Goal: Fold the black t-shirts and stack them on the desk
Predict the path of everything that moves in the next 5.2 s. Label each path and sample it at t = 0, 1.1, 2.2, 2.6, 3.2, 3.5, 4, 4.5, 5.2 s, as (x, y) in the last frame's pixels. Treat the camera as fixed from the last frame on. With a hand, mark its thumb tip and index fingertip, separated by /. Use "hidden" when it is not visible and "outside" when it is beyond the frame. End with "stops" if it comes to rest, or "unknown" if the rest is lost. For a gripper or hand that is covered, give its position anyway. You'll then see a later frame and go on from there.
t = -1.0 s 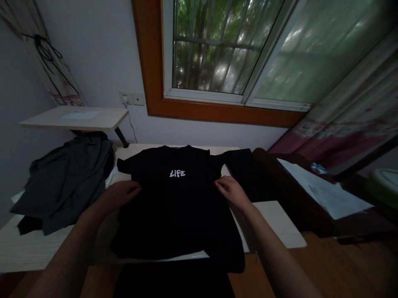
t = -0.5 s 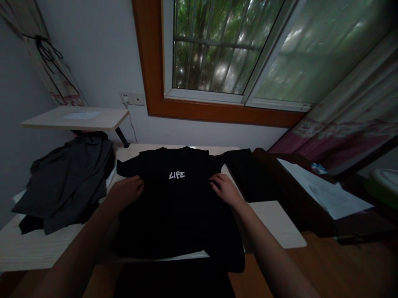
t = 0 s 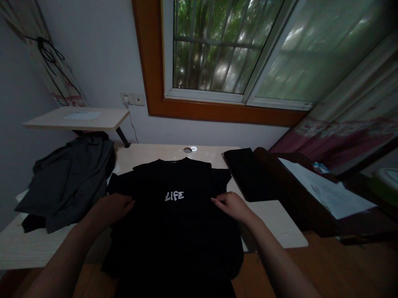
left hand: (133, 201)/(128, 208) (161, 170)/(160, 163) (155, 170)/(158, 165) (162, 174)/(163, 168) (165, 171)/(164, 162) (166, 170)/(164, 161) (160, 171)/(163, 166) (161, 172)/(161, 164) (158, 173)/(160, 166)
right hand: (212, 199)/(220, 209) (189, 170)/(190, 163) (202, 168)/(203, 162) (205, 169)/(207, 163) (204, 165)/(204, 159) (176, 171)/(175, 163) (176, 168)/(177, 160) (187, 172)/(186, 163) (200, 169)/(199, 163)

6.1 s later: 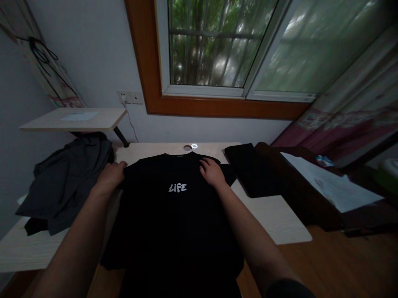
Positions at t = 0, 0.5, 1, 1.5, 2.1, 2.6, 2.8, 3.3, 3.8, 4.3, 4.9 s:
left hand: (120, 173)/(126, 165) (149, 164)/(151, 156) (142, 184)/(142, 176) (135, 201)/(139, 198) (126, 202)/(133, 188) (123, 201)/(132, 190) (123, 201)/(130, 192) (122, 205)/(132, 199) (125, 203)/(133, 194) (122, 202)/(130, 196) (122, 205)/(128, 201)
right hand: (201, 167)/(200, 160) (201, 167)/(200, 161) (201, 167)/(200, 160) (201, 167)/(200, 161) (200, 169)/(198, 164) (164, 196)/(161, 186) (165, 192)/(163, 189) (170, 187)/(167, 186) (155, 166)/(152, 165) (146, 166)/(145, 161) (151, 189)/(150, 177)

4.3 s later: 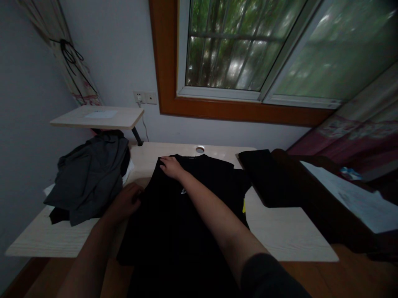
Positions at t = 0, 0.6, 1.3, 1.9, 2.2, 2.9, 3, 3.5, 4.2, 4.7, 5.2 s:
black t-shirt with white LIFE print: (189, 214) (190, 214) (191, 216) (190, 216) (189, 216) (187, 216) (186, 215) (180, 208) stops
left hand: (137, 200)/(144, 194) (136, 203)/(142, 199) (147, 192)/(151, 189) (173, 176)/(173, 168) (166, 176)/(167, 168) (160, 176)/(160, 168) (160, 174)/(159, 166) (155, 164)/(153, 158) (154, 165)/(151, 158) (155, 166)/(154, 157) (165, 173)/(166, 166)
right hand: (160, 166)/(158, 160) (164, 189)/(163, 177) (216, 191)/(213, 179) (217, 190)/(214, 180) (209, 193)/(206, 182) (206, 188)/(204, 180) (212, 183)/(210, 178) (204, 179)/(203, 171) (234, 183)/(235, 181) (238, 183)/(239, 185) (238, 177)/(235, 175)

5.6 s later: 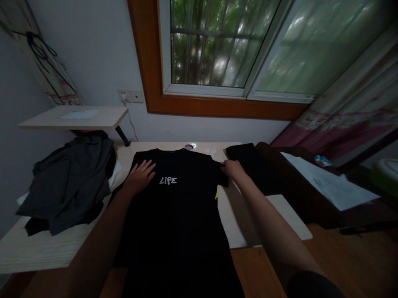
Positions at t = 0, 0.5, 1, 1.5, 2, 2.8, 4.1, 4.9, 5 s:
right hand: (222, 168)/(224, 166) (228, 164)/(232, 162) (225, 172)/(229, 161) (227, 169)/(229, 160) (224, 161)/(226, 150) (218, 176)/(215, 171) (217, 191)/(208, 187) (210, 195)/(203, 191) (211, 196)/(204, 195)

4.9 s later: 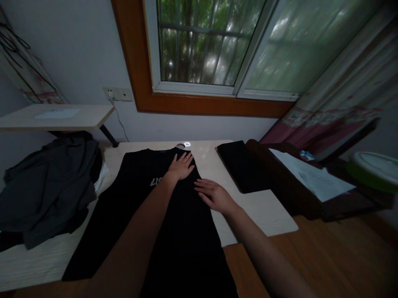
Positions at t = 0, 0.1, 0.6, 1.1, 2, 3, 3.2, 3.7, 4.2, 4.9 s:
right hand: (201, 195)/(194, 190) (202, 195)/(195, 194) (208, 191)/(200, 189) (203, 190)/(195, 184) (203, 192)/(198, 192) (179, 167)/(186, 158) (181, 164)/(187, 156) (183, 165)/(189, 157) (192, 180)/(193, 169) (197, 186)/(195, 176)

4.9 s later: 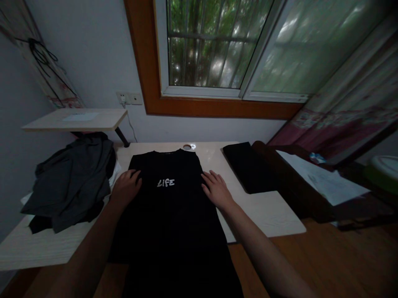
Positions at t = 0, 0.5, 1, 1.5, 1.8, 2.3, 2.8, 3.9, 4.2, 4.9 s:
black t-shirt with white LIFE print: (167, 208) (166, 208) (166, 208) (167, 204) (170, 198) (174, 187) (174, 185) (173, 187) (174, 184) (172, 180)
left hand: (139, 179)/(140, 172) (135, 186)/(134, 177) (134, 187)/(131, 177) (136, 179)/(136, 169) (141, 170)/(140, 162) (148, 158)/(146, 151) (146, 161)/(144, 153) (139, 170)/(139, 163) (140, 165)/(141, 159) (140, 169)/(141, 162)
right hand: (203, 185)/(201, 175) (202, 185)/(200, 176) (203, 185)/(200, 175) (203, 179)/(201, 170) (204, 170)/(201, 163) (204, 159)/(203, 153) (203, 166)/(205, 156) (210, 168)/(209, 161) (211, 163)/(208, 157) (209, 167)/(209, 159)

